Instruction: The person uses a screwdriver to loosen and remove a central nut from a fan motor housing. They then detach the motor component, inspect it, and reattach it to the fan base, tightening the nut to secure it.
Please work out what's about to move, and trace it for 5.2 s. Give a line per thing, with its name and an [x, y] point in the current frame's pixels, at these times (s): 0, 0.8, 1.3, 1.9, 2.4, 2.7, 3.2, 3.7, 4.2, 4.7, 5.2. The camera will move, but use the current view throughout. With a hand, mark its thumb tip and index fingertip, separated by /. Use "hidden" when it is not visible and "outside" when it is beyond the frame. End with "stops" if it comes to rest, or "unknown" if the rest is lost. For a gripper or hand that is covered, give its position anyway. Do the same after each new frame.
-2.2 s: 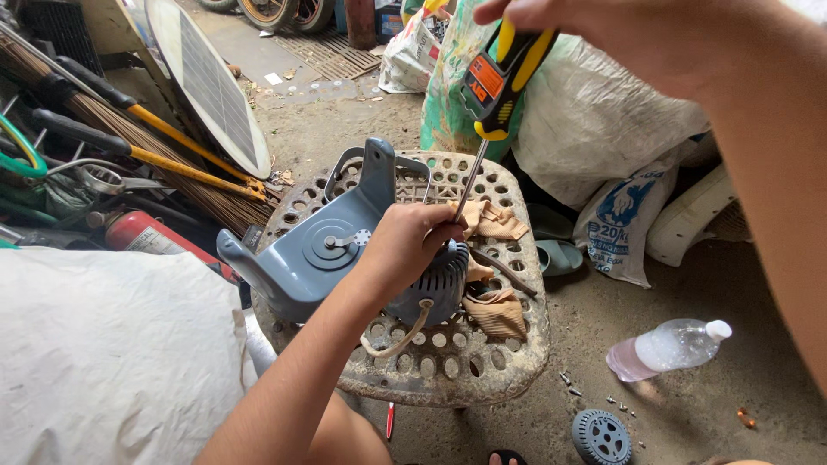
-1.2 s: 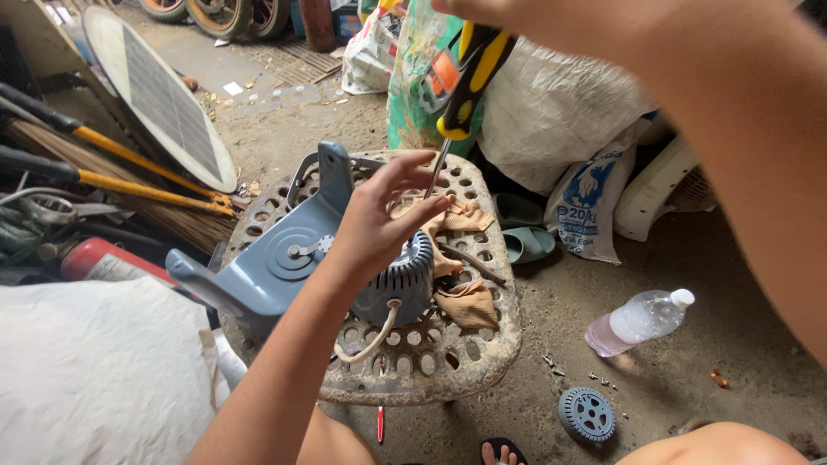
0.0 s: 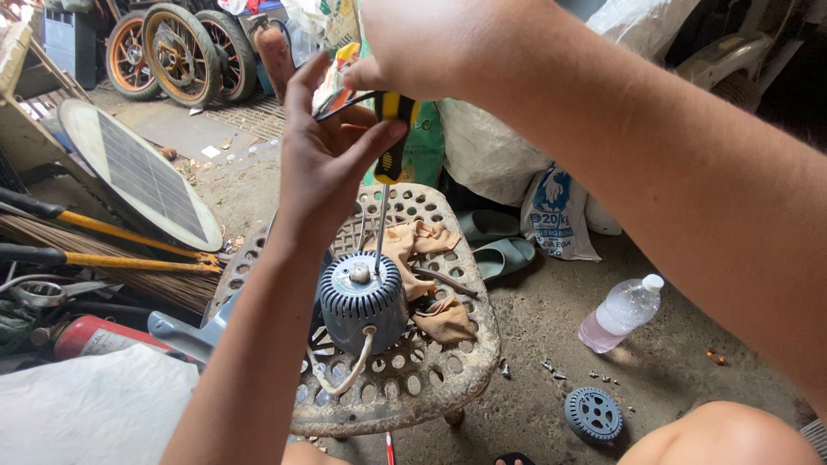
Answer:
yellow and black screwdriver: [389, 168] [390, 145] [354, 151] [375, 150] [382, 170] [364, 159] [383, 169] [482, 137] [555, 245] [532, 278] [529, 274]
left hand: [387, 134]/[337, 74] [413, 169]/[417, 150] [376, 171]/[388, 178] [384, 174]/[382, 154] [379, 178]/[390, 155] [374, 185]/[381, 166] [381, 198]/[397, 189] [379, 272]/[375, 263] [531, 284]/[532, 263] [501, 277]/[503, 263] [504, 275]/[506, 258]
right hand: [342, 82]/[411, 62] [378, 134]/[406, 92] [351, 141]/[306, 108] [343, 121]/[378, 53] [344, 116]/[399, 92] [351, 126]/[348, 81] [354, 125]/[367, 76] [489, 88]/[516, 53] [577, 254]/[570, 216] [551, 326]/[552, 328] [533, 351]/[527, 347]

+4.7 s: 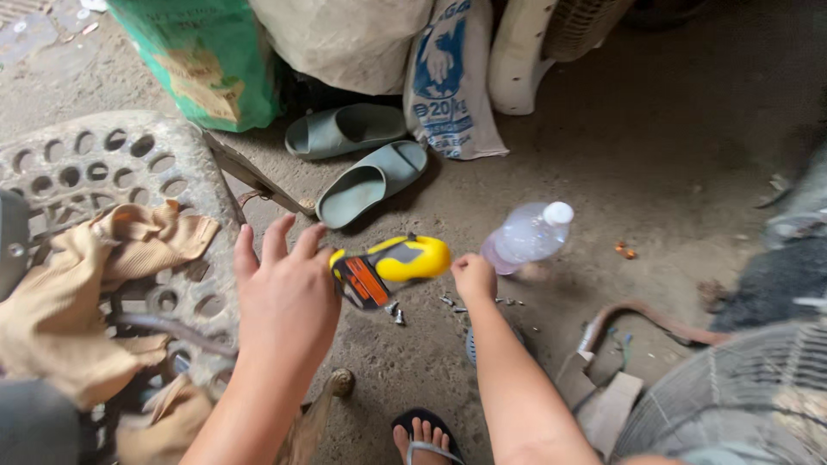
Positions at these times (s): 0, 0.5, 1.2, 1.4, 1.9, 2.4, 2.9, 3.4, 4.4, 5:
yellow and black screwdriver: [377, 267] [375, 258] [380, 254] [377, 255] hidden outside outside outside outside outside
left hand: [322, 280]/[326, 251] [330, 273]/[334, 236] [335, 276]/[329, 257] [335, 283]/[330, 272] unknown
right hand: [453, 264]/[456, 264] [441, 284]/[436, 278] [441, 277]/[451, 267] [417, 247]/[429, 239] outside outside outside unknown

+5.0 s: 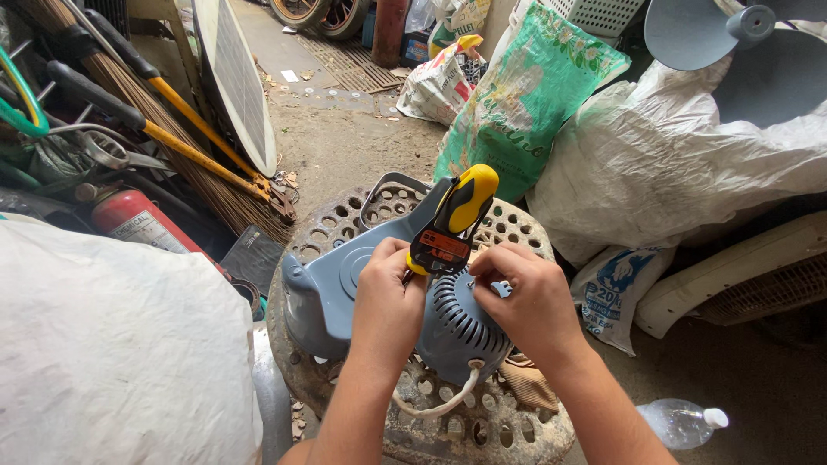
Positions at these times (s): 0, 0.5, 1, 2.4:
yellow and black screwdriver: [439, 240] [438, 240] [511, 205] [593, 173]
left hand: [425, 266]/[435, 260] [424, 264]/[440, 257] [482, 264]/[480, 223] [468, 283]/[464, 275]
right hand: [476, 286]/[475, 270] [485, 273]/[479, 254] [510, 209]/[519, 159] [619, 134]/[653, 90]

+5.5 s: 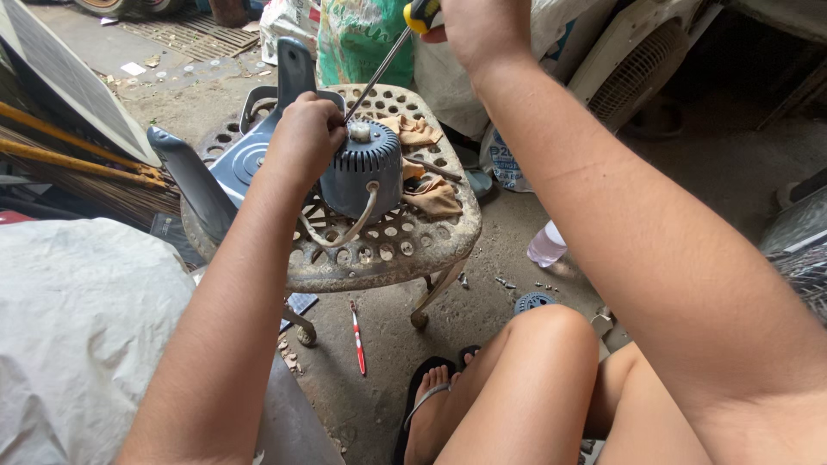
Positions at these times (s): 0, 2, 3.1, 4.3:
yellow and black screwdriver: [419, 18] [342, 74] [355, 59] outside
small metal screw: [344, 125] [353, 139] hidden [368, 61]
left hand: [342, 134]/[340, 123] [348, 145]/[344, 138] [319, 147]/[313, 142] outside
right hand: outside [322, 14]/[329, 5] [342, 33]/[346, 21] outside

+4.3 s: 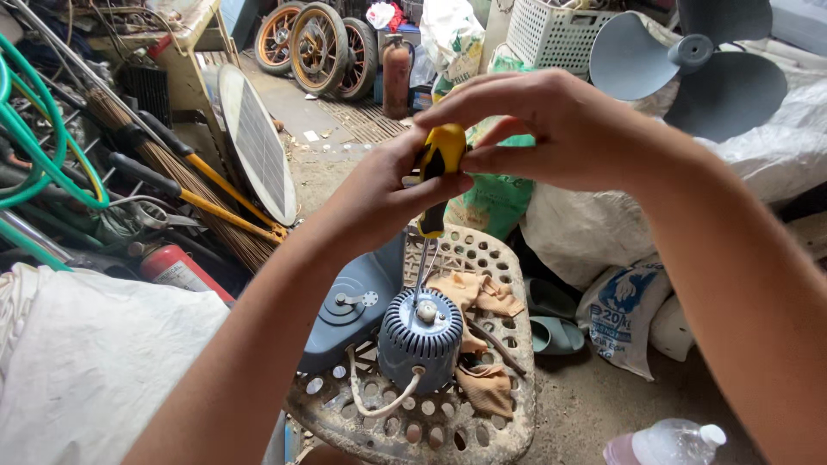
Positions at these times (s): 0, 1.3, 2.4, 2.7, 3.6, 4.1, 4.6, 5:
yellow and black screwdriver: [434, 207] [448, 200] [463, 199] [473, 205] [458, 213] [452, 212] [463, 193] [449, 192]
left hand: [465, 182]/[456, 152] [476, 208]/[453, 185] [468, 219]/[460, 203] [468, 223]/[472, 216] [480, 233]/[473, 218] [462, 230]/[459, 205] [442, 258]/[446, 243] [432, 272]/[436, 266]
right hand: [469, 166]/[432, 109] [432, 132]/[502, 142] [445, 136]/[472, 111] [478, 148]/[512, 147] [459, 153]/[504, 128] [423, 129]/[451, 104] [443, 125]/[496, 119] [461, 140]/[470, 88]

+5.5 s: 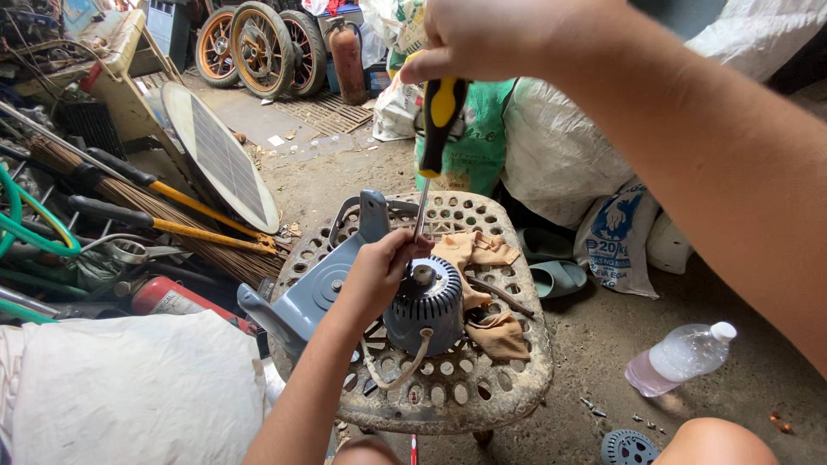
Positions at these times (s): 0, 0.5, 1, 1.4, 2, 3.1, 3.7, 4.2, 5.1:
yellow and black screwdriver: [432, 158] [439, 165] [443, 161] [461, 137] [680, 250] [724, 309] [715, 313] [749, 315] [591, 266]
blue-gray fan motor with base: [395, 302] [395, 302] [405, 293] [407, 299] [407, 300] [372, 294] [379, 303] [394, 294] [441, 306]
left hand: [417, 246]/[423, 244] [417, 254]/[426, 252] [447, 300]/[398, 253] [465, 316]/[403, 268] [455, 319]/[403, 278] [346, 272]/[337, 267] [354, 276]/[341, 262] [356, 278]/[339, 257] [610, 260]/[609, 265]
right hand: [406, 77]/[439, 69] [423, 97]/[444, 77] [432, 142]/[447, 84] [465, 123]/[483, 72] [721, 246]/[730, 252] [766, 335]/[768, 344] [757, 339]/[764, 347] [792, 343]/[798, 355] [649, 353]/[639, 343]

